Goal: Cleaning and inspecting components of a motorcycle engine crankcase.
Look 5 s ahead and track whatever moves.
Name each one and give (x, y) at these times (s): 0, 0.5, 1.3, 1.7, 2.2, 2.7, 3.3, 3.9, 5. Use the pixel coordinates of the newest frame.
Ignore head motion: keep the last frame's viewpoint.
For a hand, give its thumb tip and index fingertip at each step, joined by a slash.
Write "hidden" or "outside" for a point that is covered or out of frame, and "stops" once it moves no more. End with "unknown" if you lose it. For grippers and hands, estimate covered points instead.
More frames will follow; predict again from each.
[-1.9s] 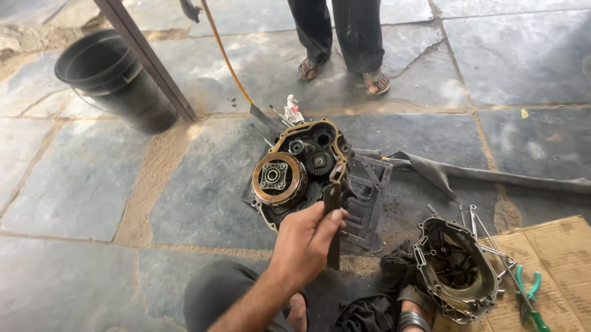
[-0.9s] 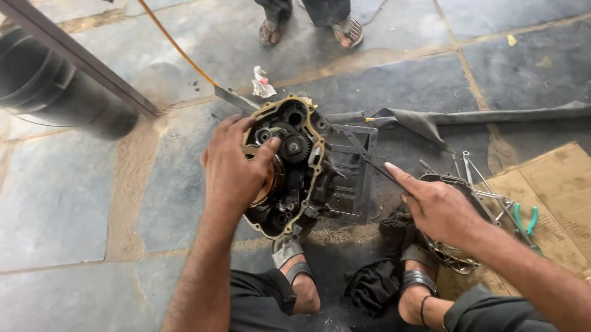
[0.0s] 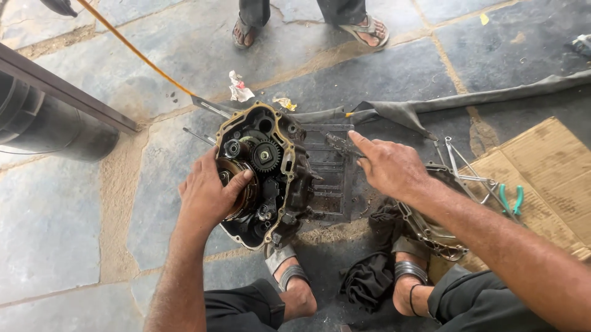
open engine crankcase with gears and clutch: (260, 177) (255, 189) (255, 189) (258, 184) (259, 187) (257, 189) (255, 193) (251, 188) (262, 170)
flat metal scraper blade: (351, 148) (322, 139) (335, 158) (317, 149) (311, 140) (316, 128) (301, 126) (312, 139) (335, 162)
left hand: (249, 171)/(215, 146) (266, 194)/(216, 146) (267, 197)/(217, 147) (272, 196)/(219, 144) (269, 197)/(215, 143) (271, 200)/(218, 147) (270, 200)/(216, 144) (269, 194)/(214, 141) (262, 193)/(215, 131)
right hand: (358, 165)/(349, 134) (337, 156)/(321, 133) (340, 171)/(328, 150) (319, 166)/(312, 139) (321, 153)/(309, 131) (327, 141)/(319, 119) (322, 139)/(301, 118) (325, 149)/(303, 127) (345, 182)/(327, 161)

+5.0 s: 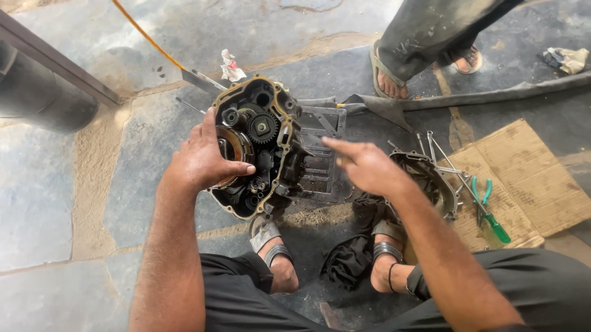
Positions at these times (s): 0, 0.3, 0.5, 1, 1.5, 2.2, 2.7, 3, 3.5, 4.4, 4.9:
open engine crankcase with gears and clutch: (253, 150) (255, 151) (255, 152) (254, 151) (252, 149) (256, 143) (256, 139) (257, 139) (257, 136) (260, 137) (254, 139)
flat metal scraper blade: (325, 148) (311, 155) (309, 153) (309, 152) (300, 157) (298, 177) (322, 191) (308, 203) (290, 217) (283, 211) (282, 214)
left hand: (251, 174)/(208, 109) (253, 174)/(207, 109) (253, 176)/(208, 109) (249, 174)/(204, 109) (248, 172)/(203, 104) (247, 171)/(200, 103) (249, 166)/(200, 98) (245, 162)/(199, 97) (243, 155)/(198, 92) (246, 154)/(203, 90) (244, 158)/(198, 94)
right hand: (334, 167)/(318, 147) (320, 173)/(309, 148) (315, 171)/(304, 149) (320, 171)/(308, 147) (308, 176)/(304, 152) (306, 192)/(299, 165) (326, 205)/(314, 187) (312, 213)/(302, 192) (296, 225)/(289, 205) (295, 215)/(295, 212) (299, 220)/(298, 219)

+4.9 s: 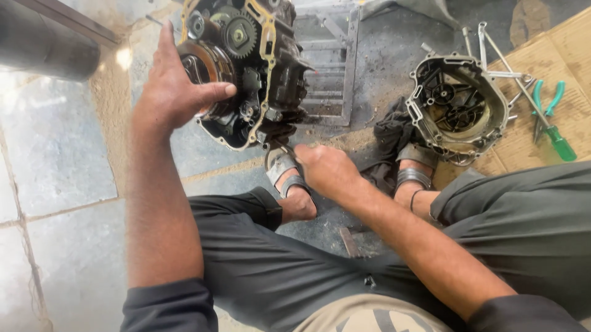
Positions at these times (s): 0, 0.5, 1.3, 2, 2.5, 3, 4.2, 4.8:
flat metal scraper blade: (291, 152) (291, 149) (305, 140) (298, 141) (300, 140) (297, 144) (303, 152) (313, 138)
left hand: (231, 93)/(160, 20) (231, 94)/(157, 20) (234, 90)/(161, 17) (235, 90)/(176, 39) (235, 89)/(173, 37) (238, 92)/(160, 23) stops
right hand: (310, 156)/(309, 155) (310, 157)/(308, 153) (313, 148)/(324, 147) (298, 147)/(311, 152) (295, 146)/(309, 151) (296, 147)/(303, 150) (298, 149)/(304, 153) (311, 145)/(318, 146)

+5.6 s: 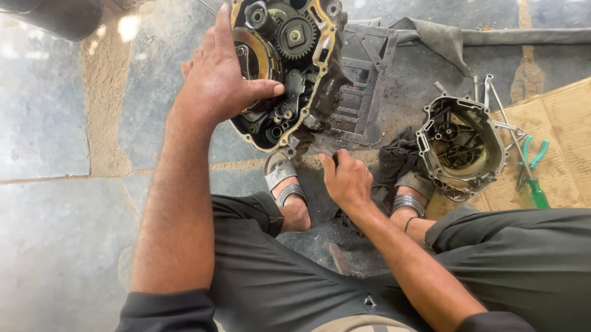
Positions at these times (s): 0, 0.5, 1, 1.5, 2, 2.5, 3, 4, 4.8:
right hand: (320, 155)/(333, 162) (322, 153)/(333, 163) (328, 149)/(344, 164) (327, 156)/(342, 165) (322, 154)/(339, 164) (324, 155)/(340, 164) (322, 155)/(339, 164) (316, 166)/(322, 173) (325, 166)/(342, 166)

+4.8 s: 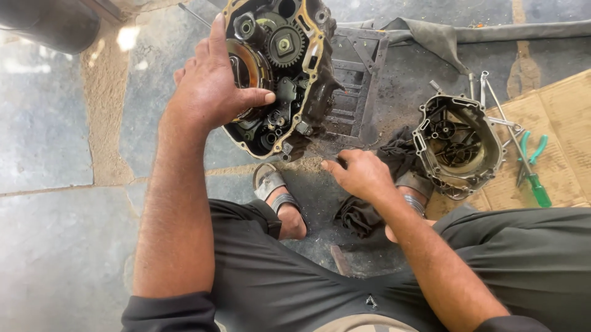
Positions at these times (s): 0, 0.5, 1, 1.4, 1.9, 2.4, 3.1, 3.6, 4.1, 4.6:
flat metal scraper blade: (332, 158) (322, 154) (323, 153) (321, 157) (324, 158) (323, 156) (310, 158) (309, 152) (323, 151) (323, 152)
right hand: (323, 164)/(341, 163) (316, 156)/(327, 170) (315, 163)/(337, 169) (314, 161)/(333, 170) (318, 161)/(334, 174) (317, 158)/(324, 165) (314, 160)/(318, 164) (316, 156)/(325, 166) (324, 156)/(332, 168) (321, 153)/(327, 164)

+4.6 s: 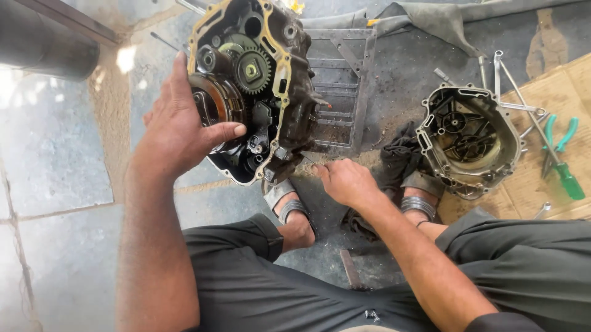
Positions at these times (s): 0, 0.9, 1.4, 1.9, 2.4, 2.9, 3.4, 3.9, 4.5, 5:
flat metal scraper blade: (316, 164) (291, 177) (307, 169) (332, 163) (304, 164) (309, 165) (318, 163) (313, 163) (315, 158) (311, 158)
left hand: (244, 132)/(171, 51) (246, 134)/(171, 52) (237, 138)/(166, 60) (240, 137)/(168, 65) (250, 136)/(182, 58) (249, 139)/(182, 59) (246, 134)/(173, 54) (247, 135)/(181, 56) (253, 136)/(186, 53) (247, 131)/(173, 50)
right hand: (312, 167)/(322, 175) (296, 181)/(306, 187) (305, 179)/(320, 185) (326, 180)/(343, 172) (322, 179)/(309, 161) (324, 174)/(310, 162) (331, 182)/(332, 178) (324, 178)/(317, 165) (325, 171)/(313, 161) (324, 174)/(308, 161)

